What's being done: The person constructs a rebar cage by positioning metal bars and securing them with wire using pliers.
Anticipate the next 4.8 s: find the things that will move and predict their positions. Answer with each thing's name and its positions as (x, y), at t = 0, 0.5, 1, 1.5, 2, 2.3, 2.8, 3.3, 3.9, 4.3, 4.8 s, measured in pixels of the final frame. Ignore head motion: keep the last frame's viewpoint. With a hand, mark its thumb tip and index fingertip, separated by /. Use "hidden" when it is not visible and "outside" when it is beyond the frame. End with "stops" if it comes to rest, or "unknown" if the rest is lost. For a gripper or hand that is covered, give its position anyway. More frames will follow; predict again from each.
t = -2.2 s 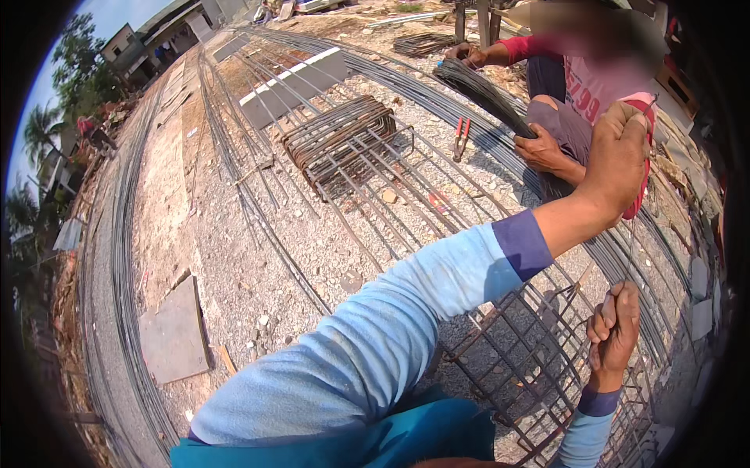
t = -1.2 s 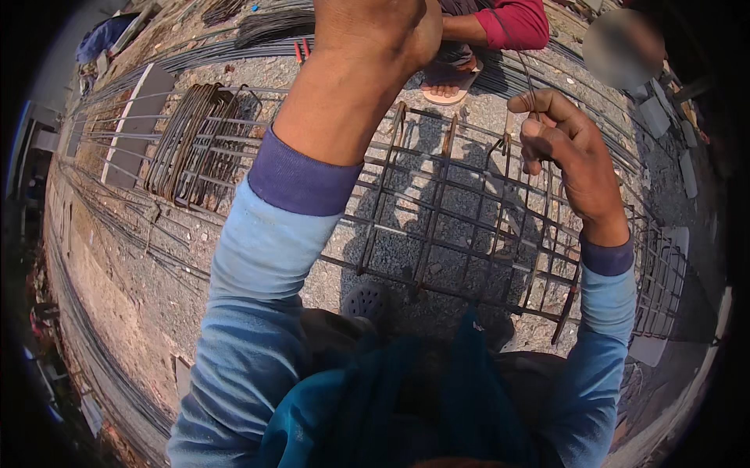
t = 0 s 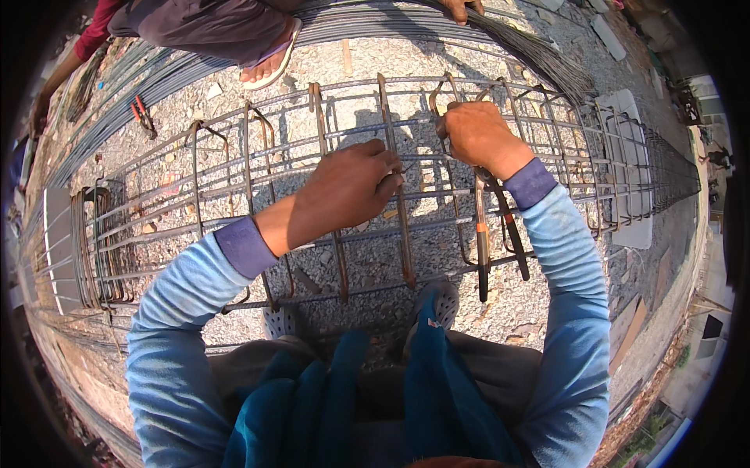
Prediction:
thin tie wire: (422, 158) (431, 146) (402, 149) (388, 134) (386, 146) (389, 151) (401, 144) (393, 146) (390, 154) (411, 155) (415, 149)
left hand: (398, 183)/(393, 170) (411, 176)/(406, 173) (389, 156)/(379, 154) (373, 130)/(359, 135) (370, 156)/(376, 140) (378, 154)/(382, 149) (409, 125)/(398, 161) (398, 114)/(399, 150) (395, 159)/(378, 162) (399, 158)/(380, 162) (405, 112)/(421, 155)
right hand: (453, 134)/(453, 135) (456, 137)/(444, 133) (426, 136)/(429, 136) (400, 146)/(416, 150) (392, 153)/(409, 156) (393, 154)/(411, 157) (392, 152)/(401, 150) (386, 170)/(409, 152) (408, 172)/(411, 171) (433, 160)/(452, 161) (510, 217)/(525, 200)

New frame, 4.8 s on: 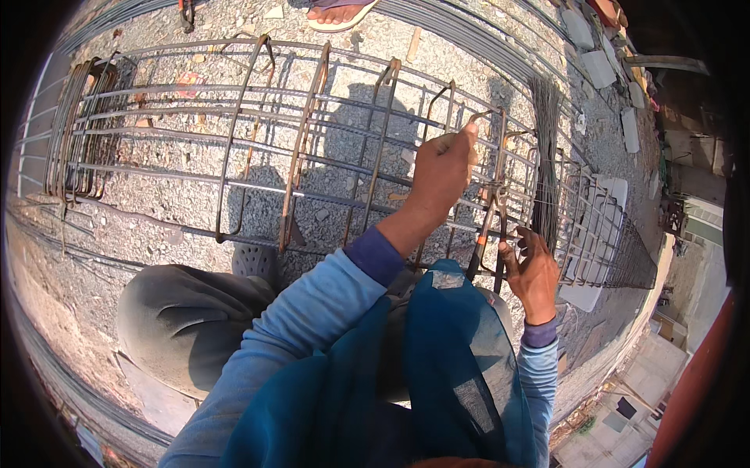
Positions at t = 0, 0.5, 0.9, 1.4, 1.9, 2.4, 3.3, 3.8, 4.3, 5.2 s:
pliers with black and orange handles: (491, 239) (517, 214) (479, 153) (470, 150) (474, 213) (499, 178) (491, 202) (496, 186) (503, 192) (496, 207)
thin tie wire: (473, 164) (476, 189) (459, 165) stops
left hand: (478, 131)/(472, 169) (499, 176)/(496, 195) (488, 150)/(504, 166) (483, 141)/(509, 151) (496, 191)/(502, 202) (497, 153)/(517, 170) (499, 164)/(504, 184) (487, 148)/(517, 165) (515, 196)/(503, 218) (488, 159)/(512, 176)
right hand: (508, 242)/(522, 234) (533, 233)/(537, 223) (517, 161)/(523, 158) (522, 163)/(503, 146) (480, 272)/(497, 254) (537, 218)/(553, 214) (534, 243)/(540, 252) (526, 217)/(532, 204) (527, 222)/(535, 217) (510, 257)/(515, 262)

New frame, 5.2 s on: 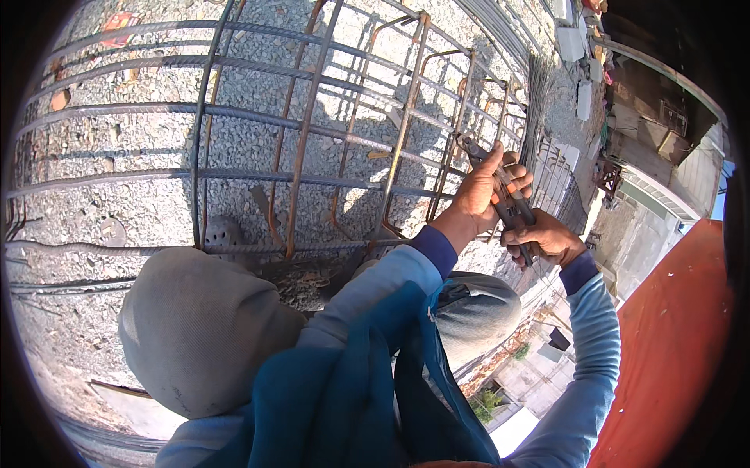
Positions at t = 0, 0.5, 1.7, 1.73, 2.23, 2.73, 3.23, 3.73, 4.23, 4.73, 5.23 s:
pliers with black and orange handles: (504, 192) (512, 179) (499, 182) (498, 183) (499, 195) (478, 212) (478, 212) (478, 212) (478, 212) (491, 196) (692, 234)
thin tie wire: (458, 137) (458, 137) (458, 137) (458, 137) (475, 160) (500, 203) (455, 95) (479, 75) hidden hidden hidden
left hand: (500, 142)/(515, 159) (504, 128)/(518, 163) (505, 142)/(510, 167) (497, 145)/(504, 165) (478, 167)/(476, 173) (496, 186)/(500, 195) (438, 115)/(441, 100) (496, 129)/(476, 108) (195, 72)/(170, 42) (200, 84)/(167, 50) (208, 64)/(187, 62)
right hand: (510, 238)/(508, 238) (528, 203)/(537, 197) (515, 216)/(520, 207) (510, 218)/(516, 212) (495, 221)/(478, 223) (514, 239)/(493, 192) (492, 100)/(480, 88) (485, 74)/(468, 66) (496, 153)/(496, 149) (469, 205)/(474, 196) (695, 223)/(701, 209)

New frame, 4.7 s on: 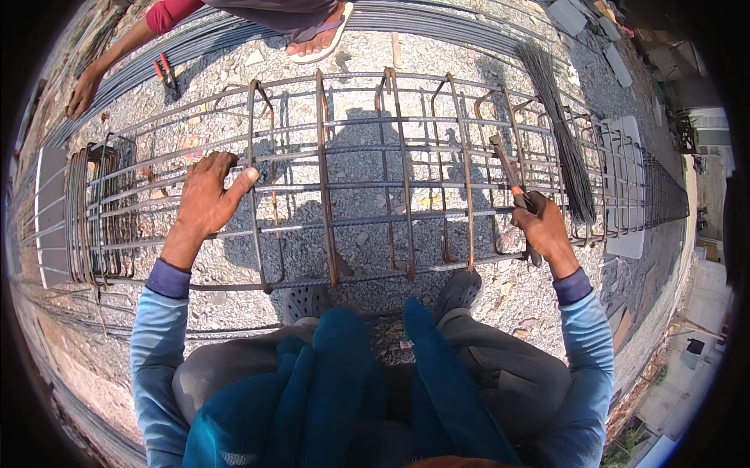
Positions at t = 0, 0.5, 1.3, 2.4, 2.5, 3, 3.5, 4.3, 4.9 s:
pliers with black and orange handles: (517, 192) hidden (484, 167) (493, 184) (506, 152) (520, 205) (534, 217) stops
thin tie wire: hidden hidden hidden hidden hidden hidden hidden (429, 216) (424, 183)
left hand: (256, 173)/(232, 156) (255, 159)/(247, 162) (257, 171)/(246, 186) (260, 179)/(241, 191) (261, 181)/(241, 188) (256, 205)/(238, 182) (365, 213)/(361, 157) (426, 227)/(418, 246) (420, 184)/(422, 201)

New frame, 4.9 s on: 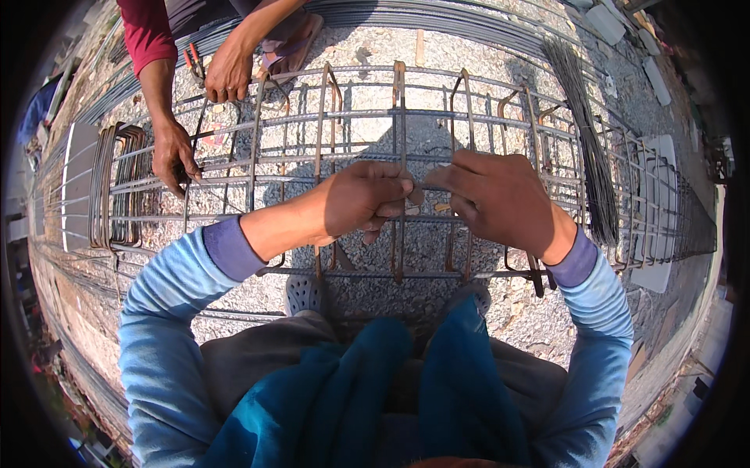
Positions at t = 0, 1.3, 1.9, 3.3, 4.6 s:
thin tie wire: (420, 187) (424, 159) (431, 149) (383, 147) (388, 156)
left hand: (411, 188)/(414, 207) (395, 231)/(388, 210) (424, 181)/(413, 172) (370, 144)/(354, 143) (409, 115)/(405, 153)
right hand: (457, 197)/(439, 178) (453, 143)/(450, 147) (456, 150)/(436, 148) (404, 154)/(424, 159) (395, 170)/(418, 157)

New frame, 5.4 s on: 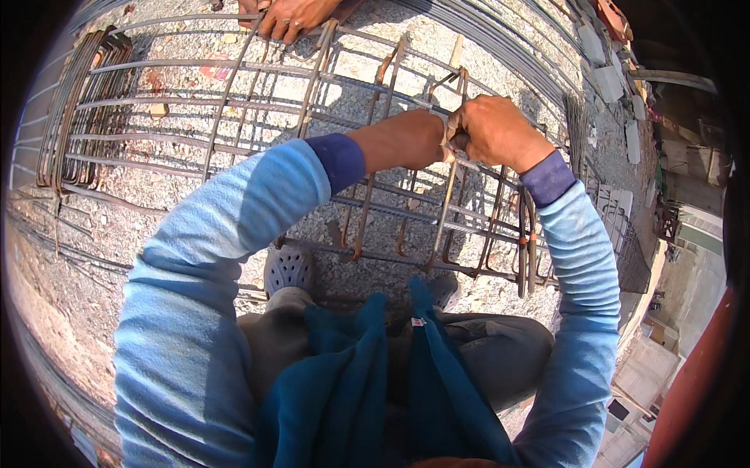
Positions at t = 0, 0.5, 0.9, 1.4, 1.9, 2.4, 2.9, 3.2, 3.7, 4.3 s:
pliers with black and orange handles: (527, 238) (527, 238) (524, 232) (593, 190) (519, 168) (532, 178) (507, 237) (522, 225) (528, 196) (539, 184)
left hand: (445, 158)/(426, 150) (442, 164)/(432, 149) (495, 190)/(466, 182) (502, 161)/(524, 186) (502, 142)/(515, 145) (491, 142)/(513, 160) (487, 177)/(522, 176) (493, 166)/(524, 166) (495, 148)/(515, 166) (499, 147)/(519, 165)
right hand: (463, 138)/(466, 138) (529, 180)/(531, 174) (514, 259)/(537, 222) (592, 212)/(591, 194) (552, 190)/(536, 151) (565, 186)/(574, 175) (509, 285)/(505, 294) (545, 260)/(545, 264) (565, 205)/(555, 188) (589, 211)/(575, 157)

